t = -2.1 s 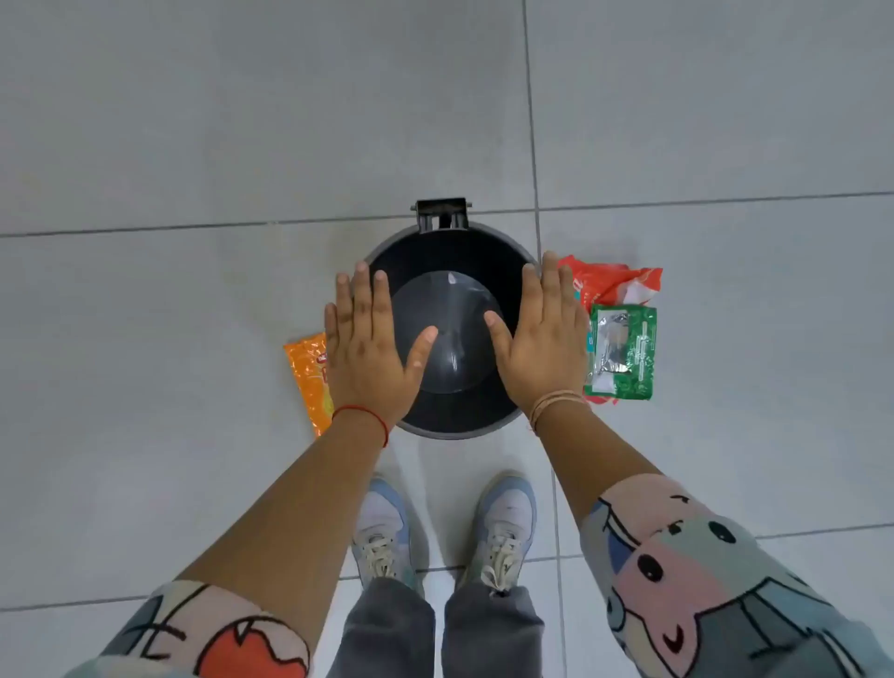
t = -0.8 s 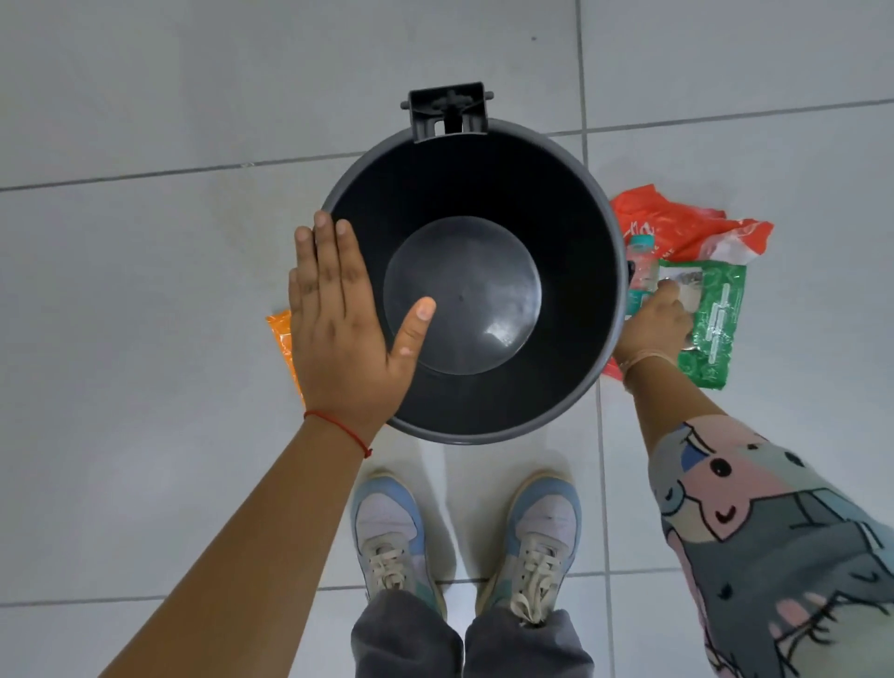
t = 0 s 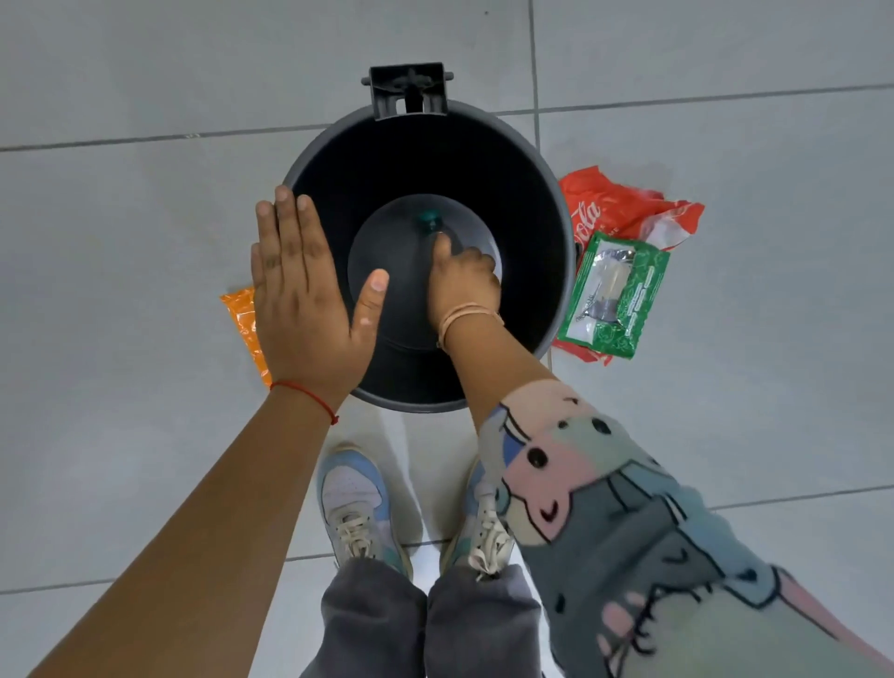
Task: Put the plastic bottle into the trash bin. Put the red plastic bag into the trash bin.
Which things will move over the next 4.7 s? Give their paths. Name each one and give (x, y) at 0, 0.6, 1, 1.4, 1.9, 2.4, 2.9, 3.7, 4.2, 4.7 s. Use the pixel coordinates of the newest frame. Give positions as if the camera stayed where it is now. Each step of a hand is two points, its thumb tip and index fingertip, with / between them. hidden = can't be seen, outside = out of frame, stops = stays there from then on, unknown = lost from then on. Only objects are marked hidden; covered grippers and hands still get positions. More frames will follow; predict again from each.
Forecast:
clear plastic bottle with teal cap: (437, 246) (478, 252) (478, 252) (478, 252) (478, 252) (478, 252) (478, 252) hidden hidden hidden
red Coca-Cola plastic bag: (608, 229) (608, 229) (608, 229) (608, 229) (608, 229) (608, 229) (621, 257) (417, 265) (388, 276) (342, 262)
green packaging bag: (613, 296) (621, 286) (603, 285) (649, 237) (388, 56) stops
left hand: (374, 258)/(297, 197) (397, 266)/(305, 202) (403, 264)/(310, 203) (403, 262)/(313, 203) (402, 259)/(320, 205) (393, 265)/(311, 204) (392, 264)/(311, 201) (356, 259)/(303, 200) (325, 262)/(262, 203) (273, 248)/(209, 198)
right hand: (456, 271)/(450, 231) (592, 277)/(634, 267) (577, 331)/(583, 312) (598, 286)/(598, 287) (618, 177)/(601, 189) (569, 301)/(652, 291) (671, 300)/(668, 295) (478, 267)/(477, 256) (443, 278)/(452, 264) (395, 247)/(405, 221)

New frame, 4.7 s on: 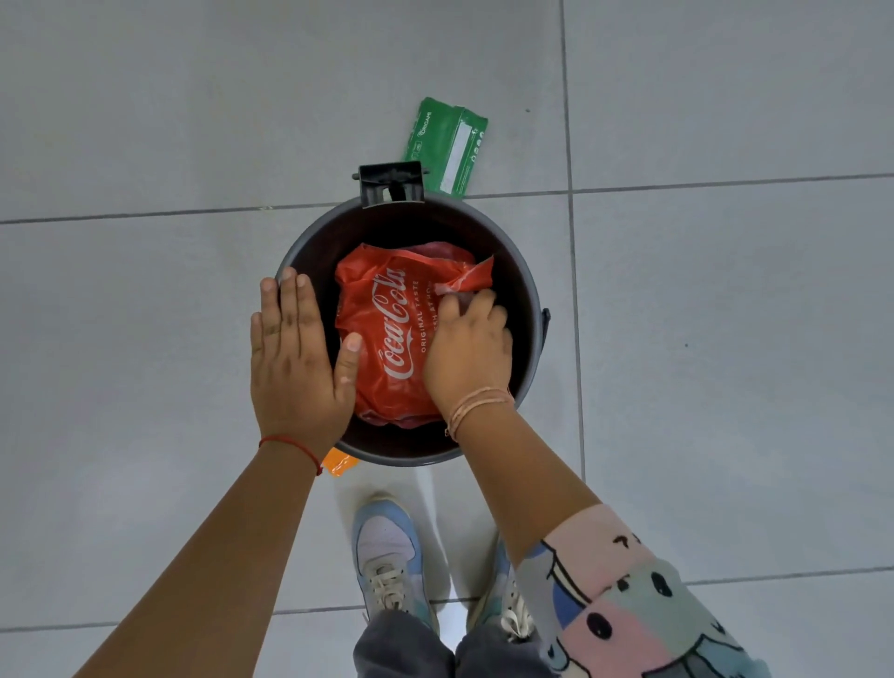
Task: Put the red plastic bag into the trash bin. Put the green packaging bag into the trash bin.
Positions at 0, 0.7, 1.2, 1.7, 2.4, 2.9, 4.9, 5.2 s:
red Coca-Cola plastic bag: (404, 331) (473, 338) stops
green packaging bag: (444, 151) (444, 151) (444, 151) (444, 151) (461, 154) (405, 332) (480, 343) (480, 343)
clear plastic bottle with teal cap: hidden hidden hidden hidden hidden hidden (307, 391) (337, 393)
left hand: (355, 325)/(300, 278) (357, 287)/(296, 248) (361, 242)/(301, 192) (390, 184)/(331, 135) (360, 253)/(309, 198) (333, 321)/(292, 273) (349, 395)/(319, 364) (411, 424)/(358, 369)
right hand: (452, 320)/(460, 296) (466, 155)/(463, 164) (465, 172)/(459, 166) (458, 236)/(434, 216) (501, 171)/(491, 155) (445, 378)/(430, 370) (528, 322)/(579, 259) (535, 320)/(579, 263)

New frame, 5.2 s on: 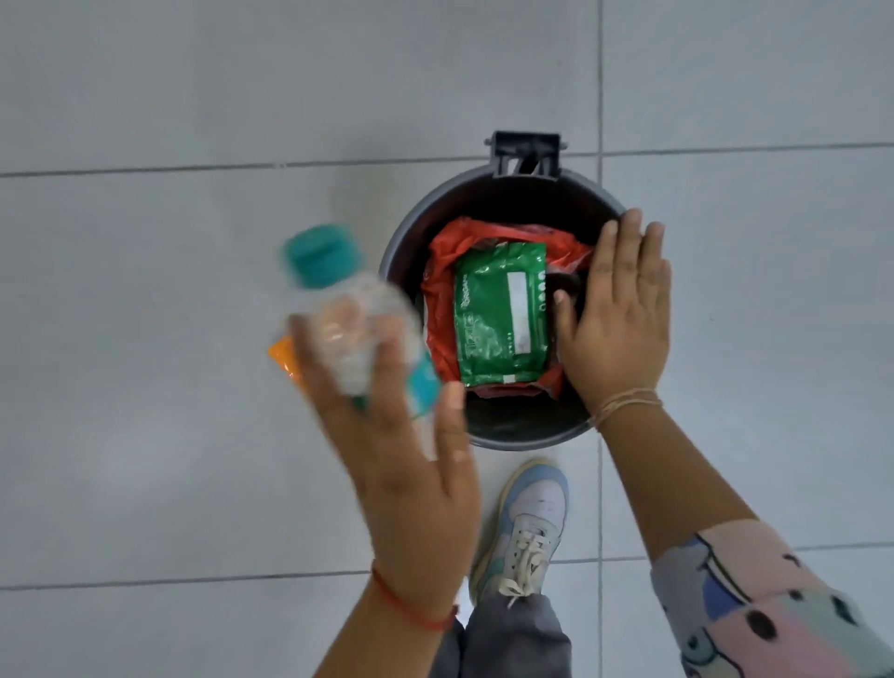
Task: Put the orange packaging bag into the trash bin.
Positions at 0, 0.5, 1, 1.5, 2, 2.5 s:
clear plastic bottle with teal cap: (374, 350) (456, 296) (445, 307) (445, 307) (445, 307) hidden
orange snack packaging bag: (286, 358) (286, 358) (286, 358) (344, 374) (326, 394) (504, 369)
left hand: (454, 381)/(410, 317) (487, 343)/(482, 264) (311, 352)/(262, 352) (338, 396)/(303, 404) (308, 402)/(300, 393) (419, 364)/(421, 340)
right hand: (569, 284)/(619, 223) (601, 297)/(619, 224) (583, 295)/(613, 226) (602, 287)/(632, 225) (609, 292)/(635, 227) (621, 279)/(636, 230)

